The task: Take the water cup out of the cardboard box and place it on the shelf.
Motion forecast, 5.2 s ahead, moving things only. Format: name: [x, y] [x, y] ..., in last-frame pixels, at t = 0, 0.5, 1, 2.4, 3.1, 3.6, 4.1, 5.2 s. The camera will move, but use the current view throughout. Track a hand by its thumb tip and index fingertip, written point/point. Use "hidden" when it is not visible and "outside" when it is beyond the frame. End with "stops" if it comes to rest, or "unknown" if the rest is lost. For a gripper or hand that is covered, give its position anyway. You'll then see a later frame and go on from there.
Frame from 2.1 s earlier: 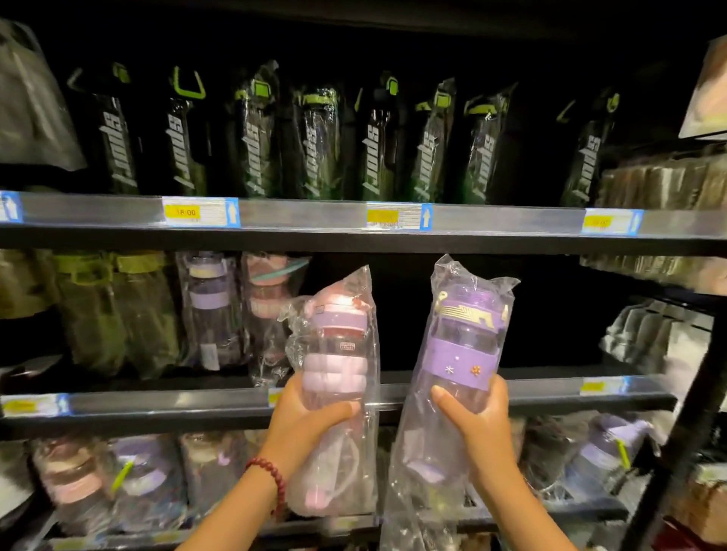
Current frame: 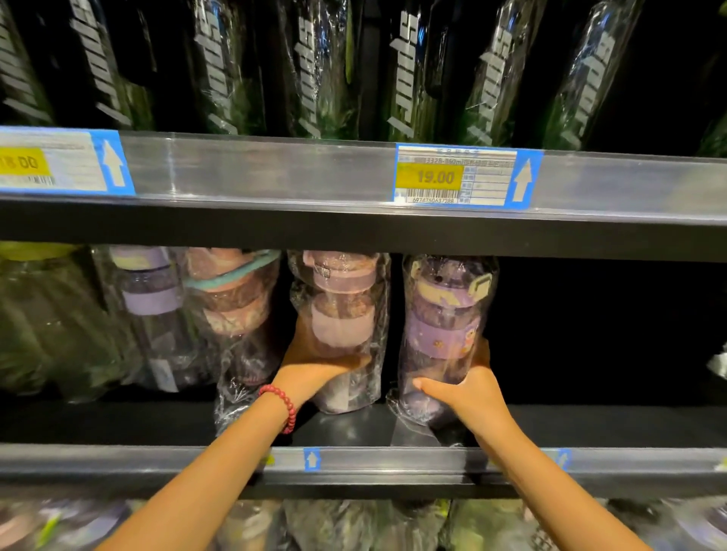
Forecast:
pale pink bottle with ribbed band and straw: hidden [342, 325] [340, 312] stops
lilac bottle with cartoon band: [441, 339] [425, 327] [420, 321] stops
right hand: [413, 376]/[454, 392] [399, 364]/[417, 354] [390, 351]/[432, 317] outside unknown

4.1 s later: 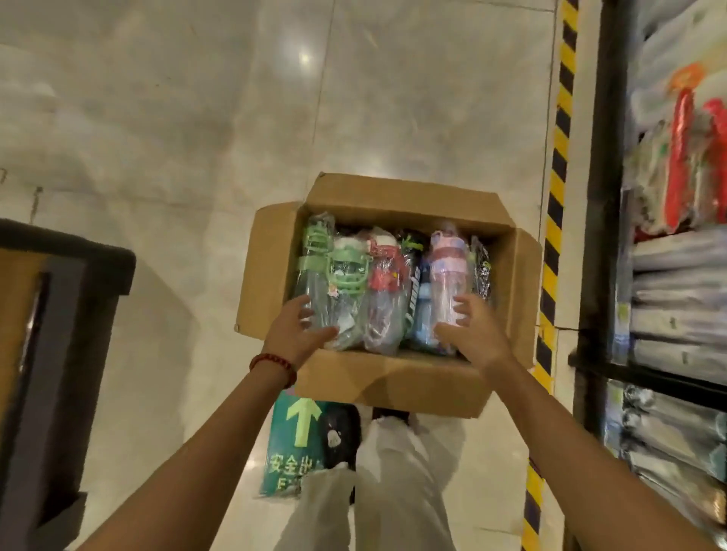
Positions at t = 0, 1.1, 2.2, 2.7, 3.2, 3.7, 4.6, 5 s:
green bottle with white lid and carry handle: [345, 291] [351, 287] [405, 210] hidden hidden hidden hidden hidden
pink bottle with blue 'Hi' lettering: [449, 290] [447, 290] [520, 259] hidden hidden hidden hidden hidden
left hand: [337, 328]/[311, 297] [370, 296]/[340, 283] [438, 231]/[413, 178] unknown
right hand: [433, 326]/[450, 299] [427, 305]/[458, 289] [487, 282]/[535, 246] unknown

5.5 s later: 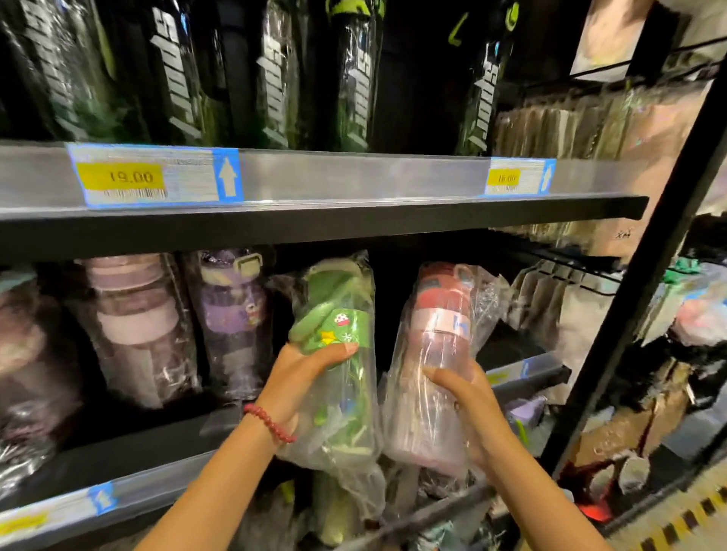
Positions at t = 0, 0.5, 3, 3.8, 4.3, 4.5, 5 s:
green bottle with white lid and carry handle: [337, 358] [409, 304] [345, 301] hidden hidden hidden hidden
pink bottle with blue 'Hi' lettering: [434, 364] [444, 317] [375, 290] hidden hidden hidden hidden
left hand: [359, 351]/[350, 326] [373, 302]/[365, 297] [337, 345]/[293, 321] outside unknown
right hand: [421, 374]/[428, 341] [438, 317]/[432, 304] [373, 328]/[384, 303] outside unknown

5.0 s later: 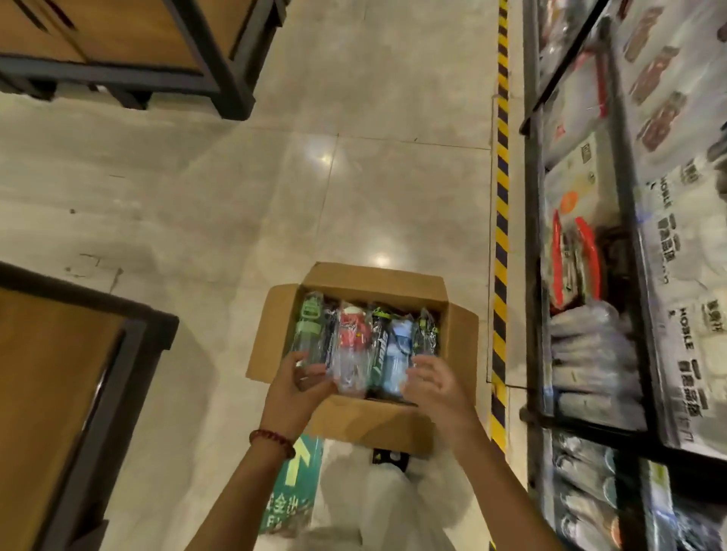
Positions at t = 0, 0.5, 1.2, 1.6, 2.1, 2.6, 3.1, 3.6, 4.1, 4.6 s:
slim light green bottle: [308, 332] [308, 332] [321, 342] [314, 345] [307, 312] [338, 251] [385, 270] outside hidden hidden
clear bottle with red band and white lid: [352, 349] [352, 349] [356, 345] [362, 345] [387, 334] [551, 355] outside outside hidden hidden
left hand: [335, 382]/[313, 353] [321, 345]/[303, 331] [340, 352]/[315, 351] [327, 351]/[309, 344] [319, 321]/[302, 311] [373, 313]/[335, 260] [379, 353]/[387, 263] outside unknown
right hand: [399, 384]/[410, 358] [354, 350]/[366, 340] [344, 352]/[379, 335] [348, 350]/[382, 332] [362, 344]/[403, 313] [505, 373]/[568, 290] outside outside unknown

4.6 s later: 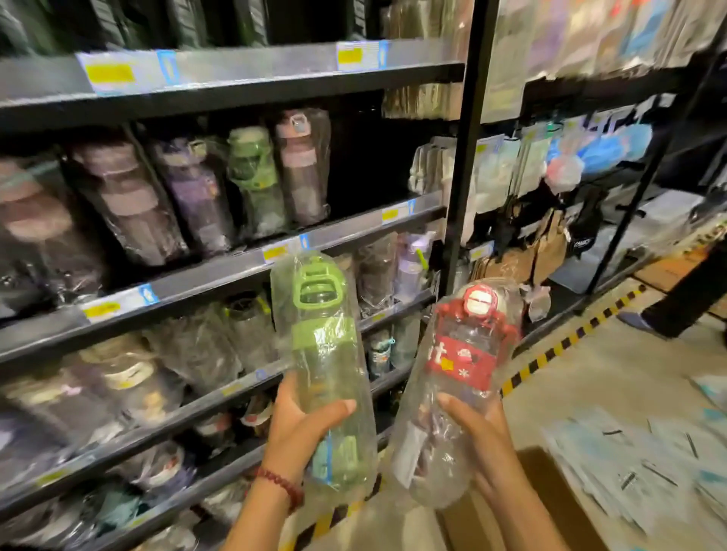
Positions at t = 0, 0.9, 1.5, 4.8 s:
slim light green bottle: [327, 373] [359, 194] [370, 163] [361, 146]
clear bottle with red band and white lid: [457, 392] [420, 199] [417, 162] [390, 142]
left hand: [354, 400]/[318, 365] [374, 198]/[362, 200] [383, 156]/[375, 167] [362, 180]/[338, 167]
right hand: [433, 399]/[461, 357] [413, 198]/[420, 187] [413, 142]/[414, 151] [392, 171]/[400, 161]

